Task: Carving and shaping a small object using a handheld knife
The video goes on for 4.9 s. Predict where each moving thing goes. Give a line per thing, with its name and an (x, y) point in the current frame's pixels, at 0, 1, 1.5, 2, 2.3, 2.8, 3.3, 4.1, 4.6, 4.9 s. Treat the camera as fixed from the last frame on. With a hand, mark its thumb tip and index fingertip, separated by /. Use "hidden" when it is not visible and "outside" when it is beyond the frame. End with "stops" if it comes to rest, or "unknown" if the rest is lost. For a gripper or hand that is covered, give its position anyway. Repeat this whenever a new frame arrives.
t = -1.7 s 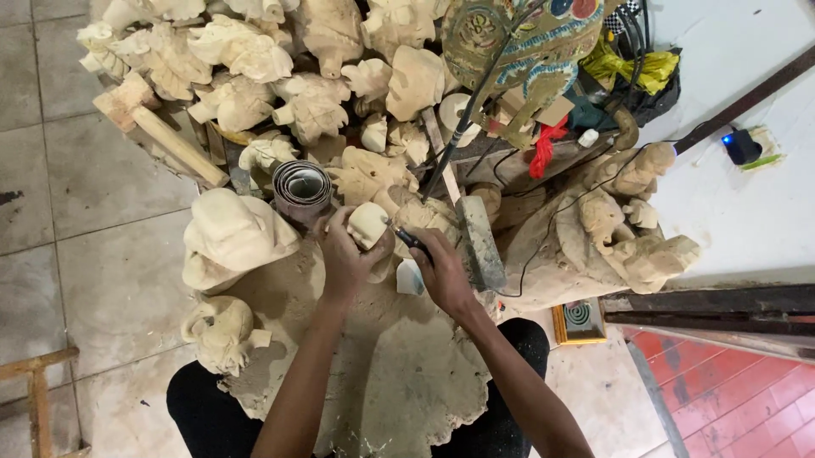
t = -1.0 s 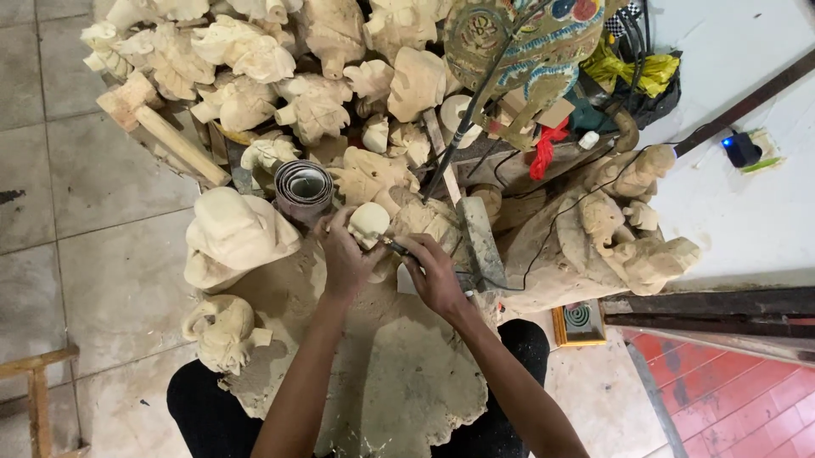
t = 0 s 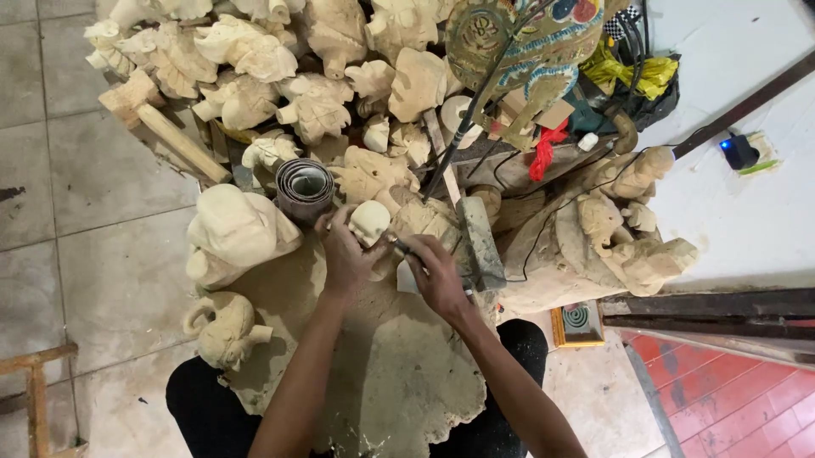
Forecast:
black corded handheld carving tool: (406, 249) (405, 254) (405, 254) (404, 249) (401, 239) (401, 244) (403, 242) (423, 236) (406, 223) (405, 222)
left hand: (389, 234)/(356, 206) (389, 242)/(359, 205) (396, 235)/(359, 203) (388, 238)/(354, 207) (394, 238)/(358, 205) (389, 239)/(358, 205) (388, 234)/(354, 203) (394, 244)/(365, 192) stops
right hand: (409, 253)/(403, 234) (407, 255)/(400, 239) (407, 257)/(399, 241) (408, 251)/(401, 236) (407, 247)/(401, 230) (410, 252)/(403, 237) (410, 251)/(405, 236) (426, 241)/(421, 226) (411, 226)/(405, 211) (411, 224)/(405, 210)

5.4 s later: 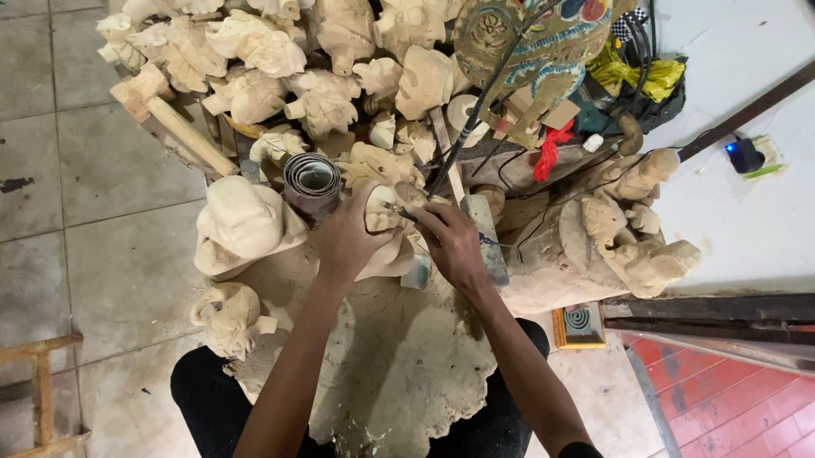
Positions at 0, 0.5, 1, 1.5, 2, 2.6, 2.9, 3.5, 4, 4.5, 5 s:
right hand: (417, 221)/(412, 209) (415, 220)/(409, 210) (412, 224)/(404, 212) (421, 228)/(419, 215) (409, 230)/(405, 221) (407, 230)/(405, 227) (414, 222)/(409, 218) (416, 223)/(409, 212) (416, 227)/(412, 215) (427, 227)/(423, 209) (422, 224)/(417, 208)

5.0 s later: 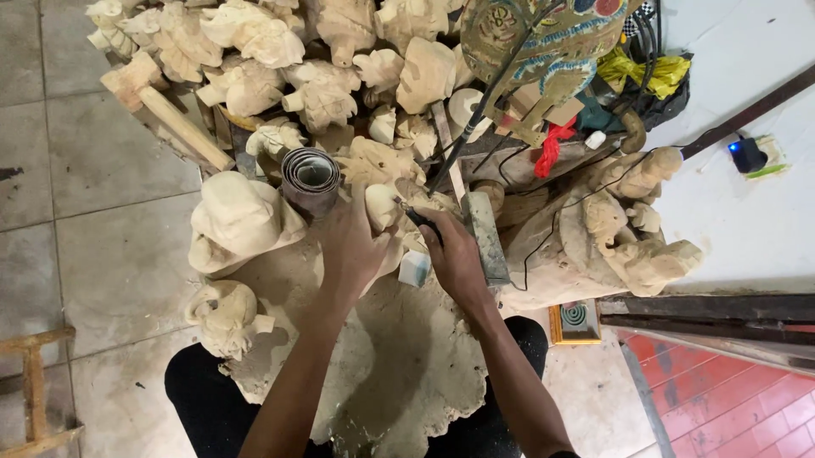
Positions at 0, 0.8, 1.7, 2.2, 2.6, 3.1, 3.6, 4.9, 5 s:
small pale wooden figurine: (383, 215) (386, 213) (385, 212) (386, 212) (385, 214) (377, 233) (379, 223) stops
left hand: (396, 231)/(364, 181) (396, 231)/(367, 184) (390, 233)/(363, 184) (397, 231)/(368, 184) (400, 233)/(371, 186) (390, 237)/(362, 188) (399, 232)/(366, 186) (411, 226)/(378, 182) (414, 230)/(380, 185)

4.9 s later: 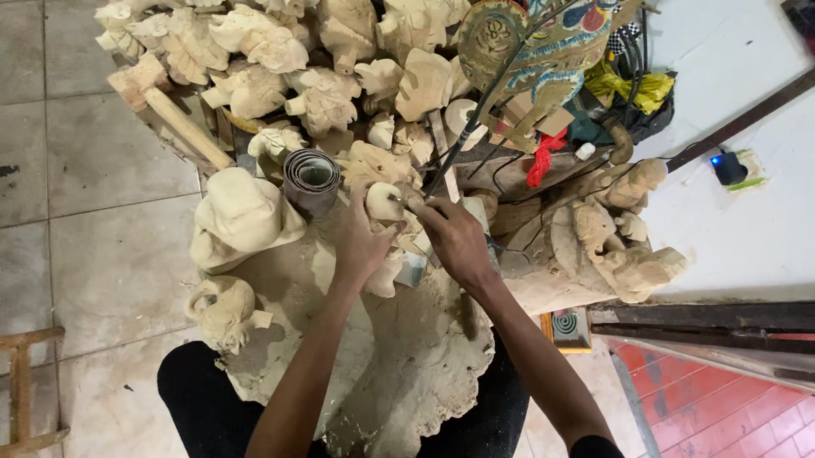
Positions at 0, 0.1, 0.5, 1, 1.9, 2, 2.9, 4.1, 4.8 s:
small pale wooden figurine: (385, 219) (384, 217) (386, 217) (389, 218) (383, 216) (380, 215) (386, 217) (375, 234) (366, 245)
black corded handheld carving tool: (415, 209) (411, 212) (410, 212) (411, 208) (419, 218) (417, 220) (412, 240) (427, 279) (415, 277)
left hand: (410, 223)/(379, 181) (412, 227)/(380, 184) (416, 229)/(383, 183) (411, 229)/(380, 184) (408, 223)/(378, 179) (407, 221)/(378, 177) (378, 195)/(376, 180) (383, 235)/(361, 204) (384, 243)/(357, 220)
right hand: (420, 216)/(414, 214) (418, 218)/(409, 216) (416, 215)/(407, 214) (417, 213)/(409, 209) (425, 223)/(417, 214) (424, 226)/(417, 217) (416, 242)/(410, 232) (428, 281)/(427, 261) (419, 281)/(413, 264)

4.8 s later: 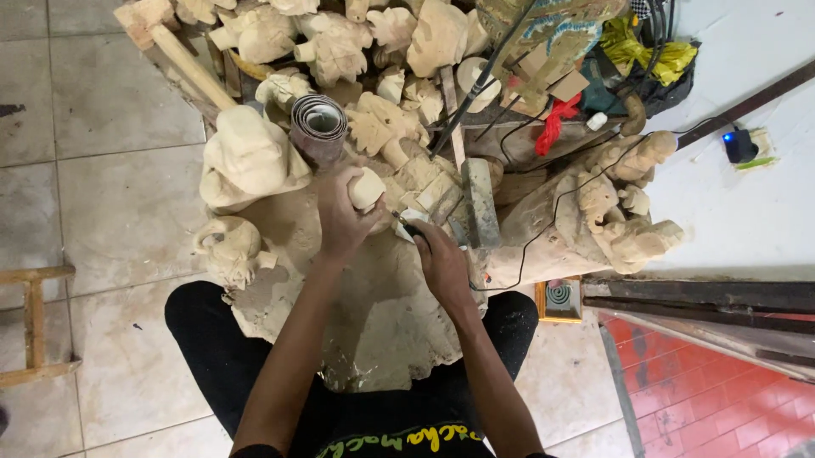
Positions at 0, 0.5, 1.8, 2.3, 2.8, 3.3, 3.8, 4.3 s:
left hand: (385, 194)/(360, 168) (383, 196)/(359, 174) (377, 194)/(358, 171) (379, 235)/(351, 175) stops

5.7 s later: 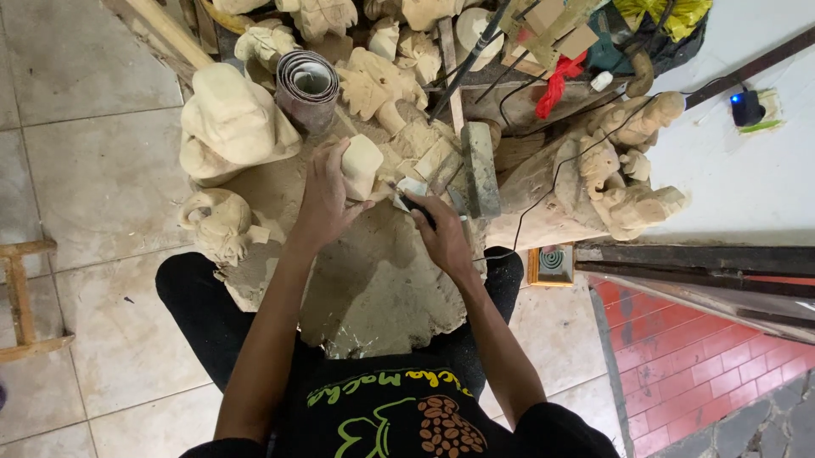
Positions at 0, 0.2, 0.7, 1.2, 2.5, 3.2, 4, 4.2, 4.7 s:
small pale wooden figurine: (362, 167) (363, 166) (364, 162) (376, 139) (387, 151) stops
black corded handheld carving tool: (415, 207) (410, 212) (400, 208) (414, 188) (417, 197) (419, 196) (422, 193) (423, 188) (416, 195)
left hand: (378, 204)/(350, 139) (378, 205)/(348, 138) (375, 157)/(376, 130) (392, 130)/(375, 112) (401, 150)/(386, 125) stops
right hand: (415, 208)/(408, 190) (408, 210)/(398, 193) (398, 212)/(397, 194) (413, 190)/(413, 174) (413, 195)/(410, 183) (417, 193)/(414, 183) (422, 194)/(419, 182) (424, 186)/(420, 173) (416, 198)/(413, 189)

